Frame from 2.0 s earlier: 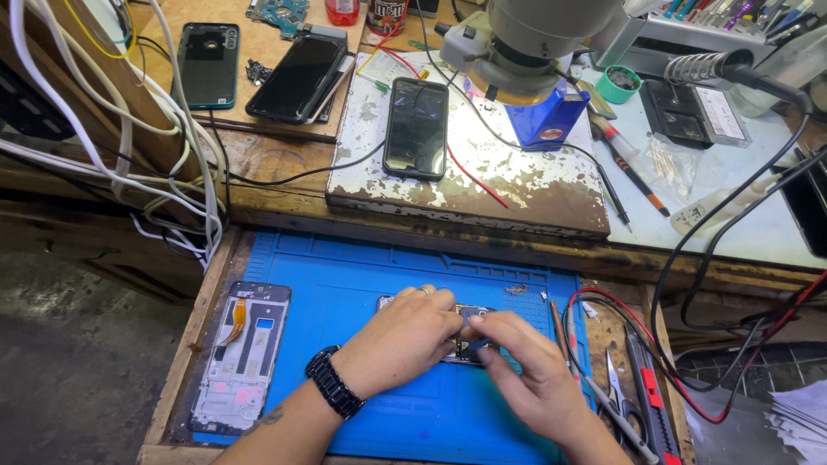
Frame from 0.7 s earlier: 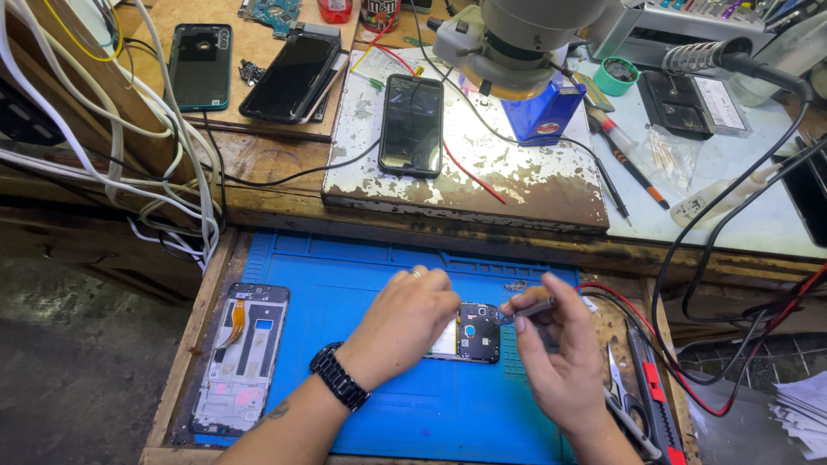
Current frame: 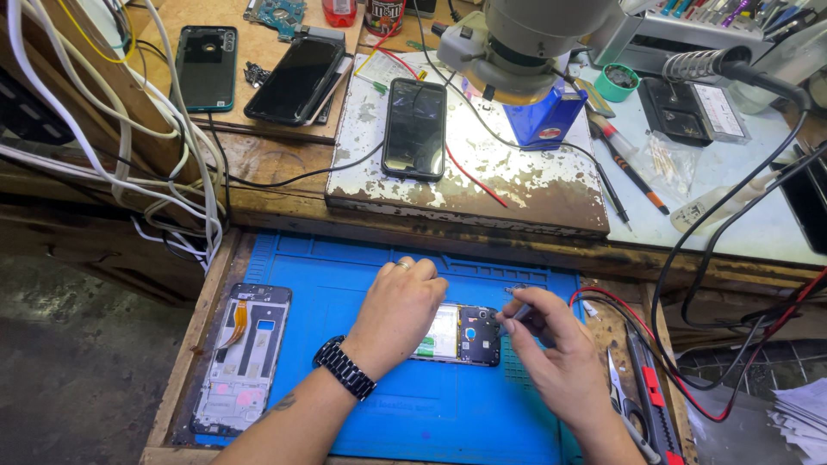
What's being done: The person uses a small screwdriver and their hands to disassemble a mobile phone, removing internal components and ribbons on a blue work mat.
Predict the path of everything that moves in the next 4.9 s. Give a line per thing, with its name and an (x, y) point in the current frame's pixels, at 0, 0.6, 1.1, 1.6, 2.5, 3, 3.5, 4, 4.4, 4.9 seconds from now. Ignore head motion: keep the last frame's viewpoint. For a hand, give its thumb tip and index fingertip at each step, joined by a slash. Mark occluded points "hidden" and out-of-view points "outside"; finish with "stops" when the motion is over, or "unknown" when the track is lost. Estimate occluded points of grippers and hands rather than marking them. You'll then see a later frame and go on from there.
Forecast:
left hand: (434, 298)/(432, 303) (458, 302)/(441, 293) (452, 286)/(438, 279) (444, 321)/(433, 310) (452, 298)/(441, 305) (442, 280)/(435, 279) (457, 390)/(478, 321) (458, 371)/(458, 313) stops
right hand: (510, 325)/(515, 296) (510, 329)/(517, 314) (513, 324)/(519, 303) (519, 323)/(524, 300) (509, 333)/(512, 304) (509, 333)/(513, 304) (502, 338)/(506, 304) stops

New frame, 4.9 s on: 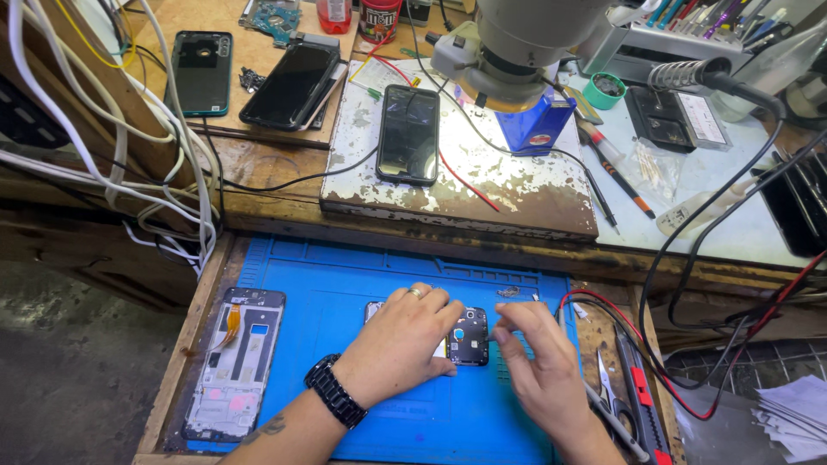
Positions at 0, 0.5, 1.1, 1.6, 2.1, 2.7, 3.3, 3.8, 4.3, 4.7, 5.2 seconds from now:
small grey screwdriver: (509, 329) (508, 329) (504, 330) (505, 331) (512, 328) (536, 322) (521, 330) (508, 340) stops
left hand: (450, 376)/(456, 319) (452, 363)/(459, 314) (454, 337)/(454, 327) (461, 369)/(471, 323) (464, 372)/(474, 325) (466, 319)/(460, 314) (447, 299)/(442, 305) (450, 307)/(446, 303) (455, 313)/(450, 303) (459, 319)/(455, 306) (459, 322)/(458, 307)
right hand: (496, 339)/(498, 303) (498, 338)/(498, 304) (506, 338)/(503, 300) (499, 346)/(496, 302) (506, 342)/(511, 296) (525, 336)/(547, 286) (516, 336)/(520, 299) (505, 347)/(500, 322) (508, 348)/(498, 319) (506, 344)/(500, 310) (507, 345)/(503, 306)

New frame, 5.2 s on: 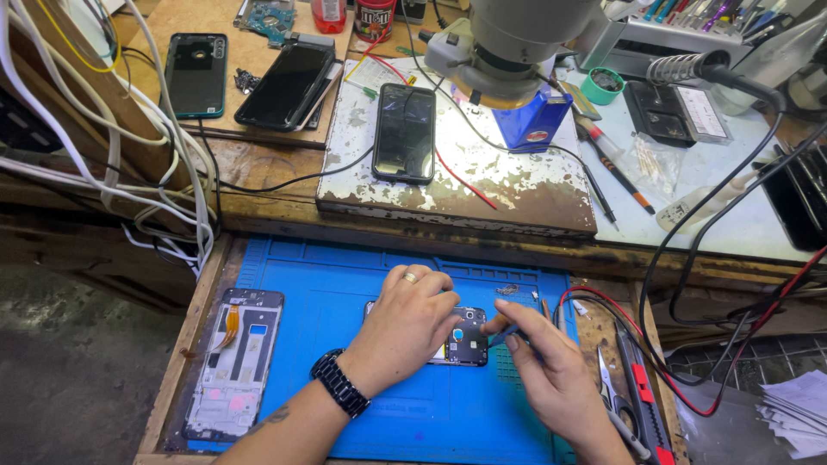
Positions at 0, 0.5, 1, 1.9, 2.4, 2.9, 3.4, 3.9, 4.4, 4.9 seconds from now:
small grey screwdriver: (504, 335) (510, 331) (525, 327) (478, 344) (471, 352) (477, 349) (473, 348) (474, 353) (470, 353) (477, 351)
left hand: (456, 321)/(456, 306) (461, 332)/(458, 316) (476, 351)/(472, 342) (440, 295)/(434, 300) (428, 292)/(432, 294) (430, 293)/(424, 286) (440, 296)/(427, 287) (436, 284)/(425, 280) (443, 320)/(436, 317) (446, 351)/(450, 340)
right hand: (505, 344)/(500, 304) (506, 342)/(505, 299) (515, 341)/(537, 295) (473, 358)/(480, 313) (467, 366)/(468, 336) (472, 359)/(475, 335) (479, 352)/(478, 319) (478, 362)/(469, 333) (477, 363)/(464, 328) (482, 362)/(483, 319)

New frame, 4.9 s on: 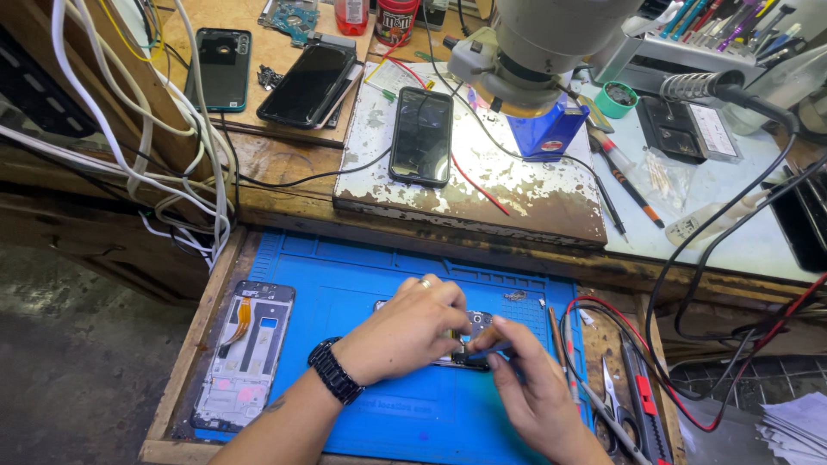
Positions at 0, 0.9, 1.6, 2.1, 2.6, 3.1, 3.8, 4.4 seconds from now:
small grey screwdriver: (487, 350) (490, 346) (528, 332) (518, 335) (515, 348) stops
left hand: (456, 349)/(461, 338) (448, 355)/(450, 348) (446, 302)/(440, 306) (440, 290)/(431, 297) (440, 292)/(433, 293) (440, 291)/(433, 294) (444, 292)/(434, 291) (450, 295)/(440, 295)
right hand: (491, 362)/(495, 319) (488, 361)/(493, 316) (520, 345)/(536, 300) (510, 351)/(516, 309) (504, 358)/(506, 336) (510, 355)/(506, 328) (509, 356)/(502, 322) (506, 359)/(500, 325)

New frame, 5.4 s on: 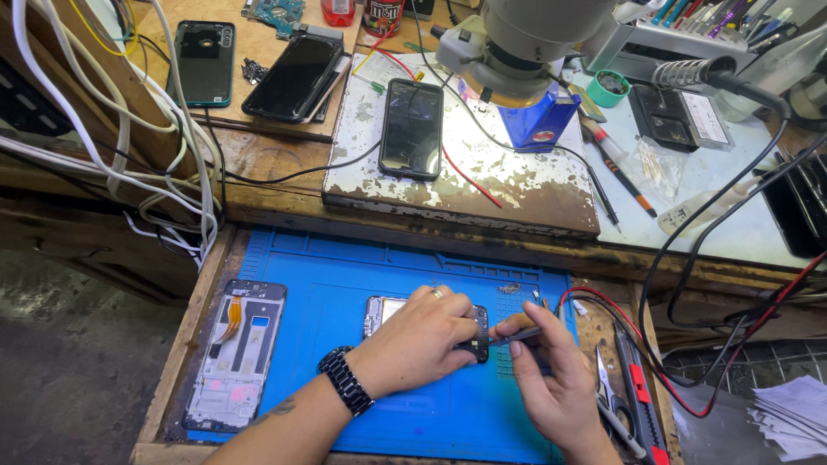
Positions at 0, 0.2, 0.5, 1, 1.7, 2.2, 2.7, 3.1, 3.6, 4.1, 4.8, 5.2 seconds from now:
small grey screwdriver: (521, 335) (522, 335) (528, 328) (523, 327) (530, 318) (548, 320) hidden hidden hidden hidden hidden hidden
black motherboard cover plate: (477, 335) (477, 335) (477, 335) (477, 335) (477, 335) (477, 335) (456, 324) (453, 342) (503, 344) (556, 345) hidden hidden
left hand: (471, 365)/(468, 347) (478, 357)/(471, 347) (447, 295)/(441, 295) (439, 287)/(429, 292) (437, 286)/(431, 293) (441, 339)/(439, 308) (424, 368)/(430, 311) (425, 366)/(430, 314) (422, 368)/(429, 315) (419, 364)/(427, 316) (425, 372)/(435, 314) (425, 367)/(438, 312)
right hand: (515, 349)/(528, 305) (518, 349)/(538, 306) (519, 342)/(537, 296) (515, 340)/(532, 295) (523, 330)/(549, 287) (527, 324)/(540, 290) (461, 367)/(445, 341) (447, 372)/(455, 347) (495, 366)/(487, 330) (583, 353)/(579, 333) (516, 299)/(511, 281) (526, 282)/(519, 267)

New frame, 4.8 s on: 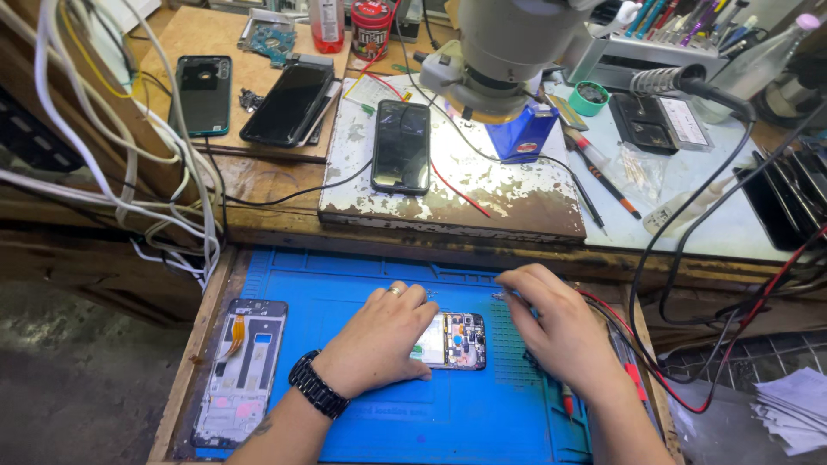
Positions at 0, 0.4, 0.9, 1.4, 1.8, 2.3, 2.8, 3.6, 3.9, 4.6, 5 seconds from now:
right hand: (508, 302)/(503, 284) (517, 284)/(511, 270) (520, 284)/(513, 270) (518, 289)/(510, 274) (514, 291)/(506, 275) (484, 325)/(484, 318) (471, 372)/(462, 361) (458, 373)/(457, 358) (458, 373)/(461, 360) (489, 310)/(494, 303) (476, 307)/(478, 299)

